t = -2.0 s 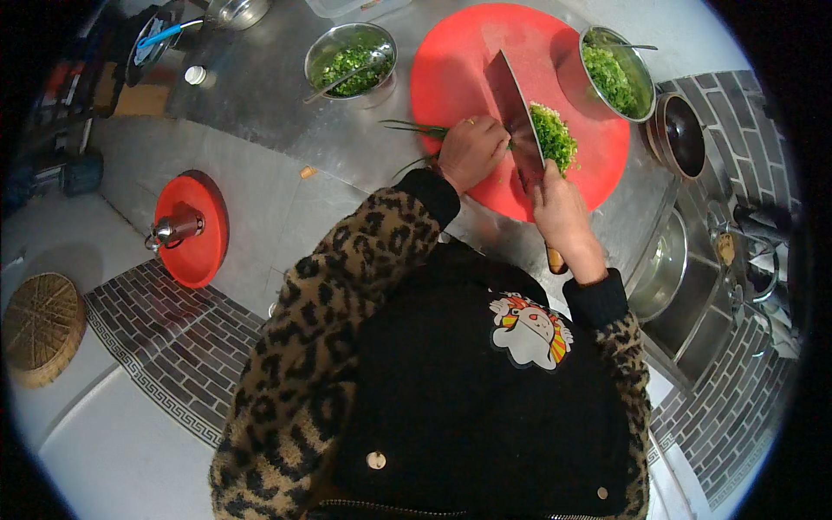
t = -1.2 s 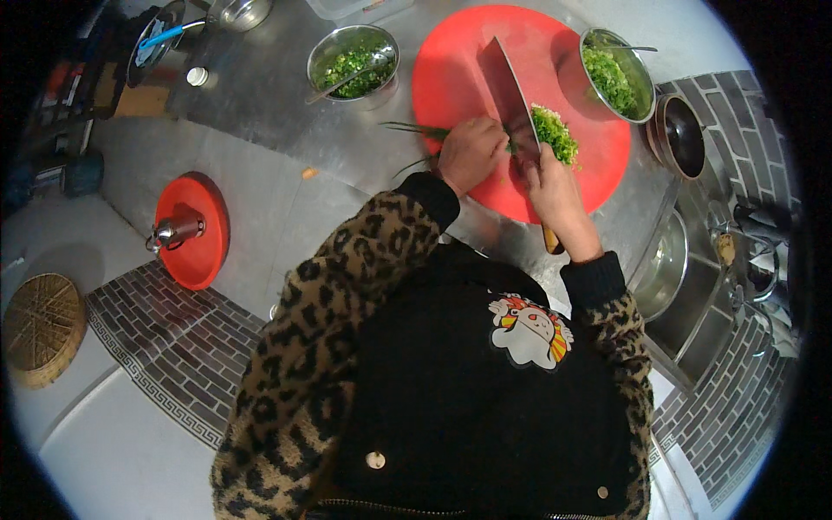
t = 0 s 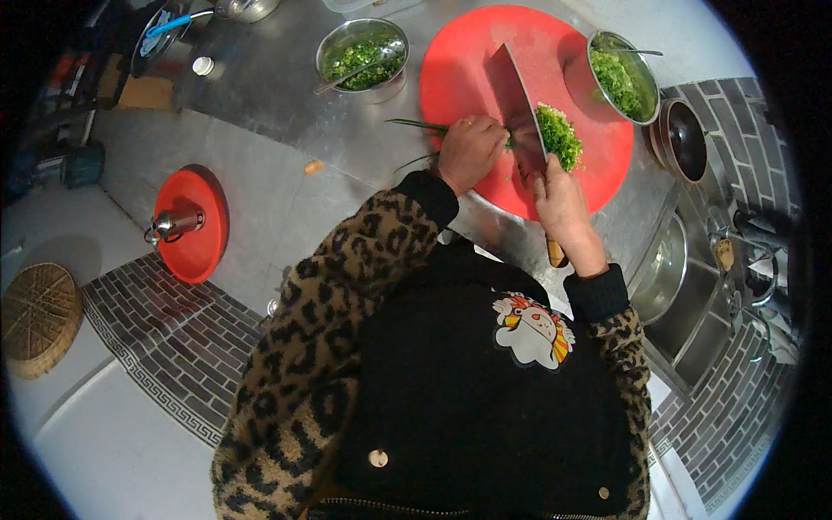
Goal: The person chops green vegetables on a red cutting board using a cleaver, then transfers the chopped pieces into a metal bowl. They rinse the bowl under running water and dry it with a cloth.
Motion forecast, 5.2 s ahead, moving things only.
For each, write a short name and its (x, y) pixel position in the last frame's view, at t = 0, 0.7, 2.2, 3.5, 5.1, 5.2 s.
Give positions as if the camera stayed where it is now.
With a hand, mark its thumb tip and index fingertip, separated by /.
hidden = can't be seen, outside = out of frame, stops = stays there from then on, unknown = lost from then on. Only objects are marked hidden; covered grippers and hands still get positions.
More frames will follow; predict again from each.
cleaver with wooden handle: (523, 120) (511, 106) (527, 115) (523, 113) (513, 116) (514, 115)
right hand: (537, 174)/(545, 169) (526, 161)/(534, 154) (540, 167)/(550, 160) (534, 164)/(542, 157) stops

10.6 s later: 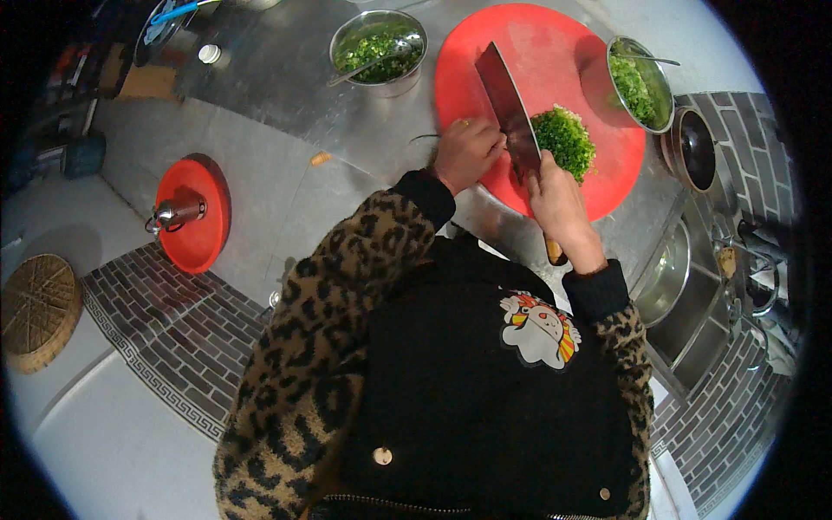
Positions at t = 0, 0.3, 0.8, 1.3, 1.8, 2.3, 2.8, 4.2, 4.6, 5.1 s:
cleaver with wooden handle: (514, 118) (518, 112) (525, 113) (542, 122) (538, 114) (527, 112) (531, 111) (515, 105) (515, 105) (515, 114)
bunch of green onion stalks: (434, 136) (435, 136) (506, 145) (523, 141) (521, 140) (519, 145) hidden hidden hidden hidden
left hand: (502, 143)/(496, 140) (502, 140)/(495, 139) (502, 147)/(499, 144) (517, 146)/(516, 141) (514, 146)/(513, 144) (515, 143)/(512, 140) (512, 142)/(509, 141) (506, 145)/(504, 143) stops
right hand: (529, 171)/(538, 166) (531, 166)/(540, 160) (540, 166)/(546, 159) (553, 179)/(561, 168) (547, 167)/(556, 155) (540, 171)/(551, 162) (542, 165)/(550, 159) (530, 160)/(540, 152) (532, 158)/(540, 152) (532, 166)/(540, 159)

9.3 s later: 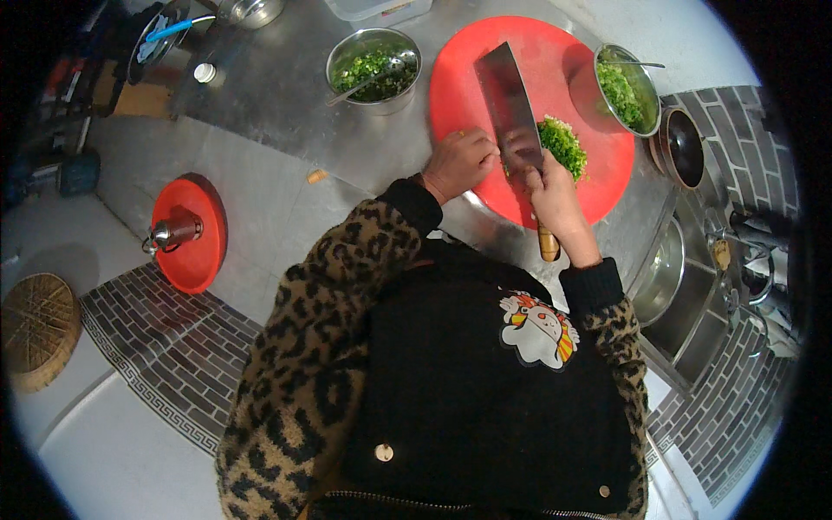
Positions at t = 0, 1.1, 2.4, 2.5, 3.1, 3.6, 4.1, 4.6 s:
cleaver with wooden handle: (512, 114) (533, 124) (563, 127) (565, 128) (569, 113) (573, 104) (594, 148) (555, 163)
bunch of green onion stalks: (499, 156) (486, 132) hidden hidden hidden hidden hidden hidden
left hand: (491, 154)/(493, 152) (483, 133)/(475, 129) (542, 189)/(535, 179) (538, 188)/(531, 181) (321, 398)/(321, 396) (289, 419)/(290, 418) (284, 400)/(282, 404) (249, 277)/(253, 268)
right hand: (526, 166)/(529, 161) (545, 171)/(546, 163) (571, 176)/(564, 175) (573, 176)/(566, 173) (578, 154)/(575, 147) (587, 149)/(585, 143) (600, 201)/(598, 195) (611, 205)/(621, 201)

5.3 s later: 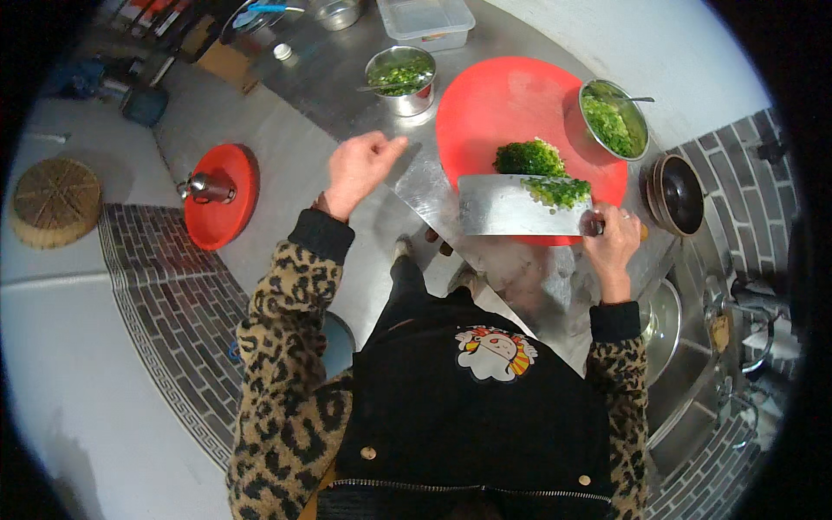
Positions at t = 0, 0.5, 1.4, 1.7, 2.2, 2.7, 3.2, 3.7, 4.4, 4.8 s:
cleaver with wooden handle: (530, 205) (521, 185) (515, 209) (538, 214) (644, 205) (623, 196) (648, 261) (614, 285) (614, 214) hidden
pile of chopped green onions: (530, 164) (539, 163) (555, 151) (541, 148) stops
metal bowl of chopped green onions: (402, 79) (402, 79) (402, 79) (402, 79) (402, 79) (402, 79) (402, 79) (416, 79) (517, 92) (507, 102)
metal spoon: (387, 86) (387, 86) (387, 86) (387, 86) (387, 86) (387, 86) (387, 86) (411, 83) (489, 74) (534, 100)
left hand: (403, 147)/(399, 137) (501, 252)/(544, 215) (540, 214)/(571, 192) (554, 134)/(558, 132) (569, 191)/(584, 176) (595, 268)/(627, 224) (535, 155)/(536, 154) (396, 96)/(395, 108) (480, 90)/(482, 95) (472, 97)/(460, 102)
right hand: (595, 218)/(598, 212) (577, 224)/(582, 204) (574, 229)/(586, 197) (585, 234)/(613, 220) (604, 231)/(592, 245) (597, 245)/(587, 229) (621, 300)/(621, 298) (596, 324)/(605, 323) (520, 108)/(523, 97) (544, 110)/(546, 114)

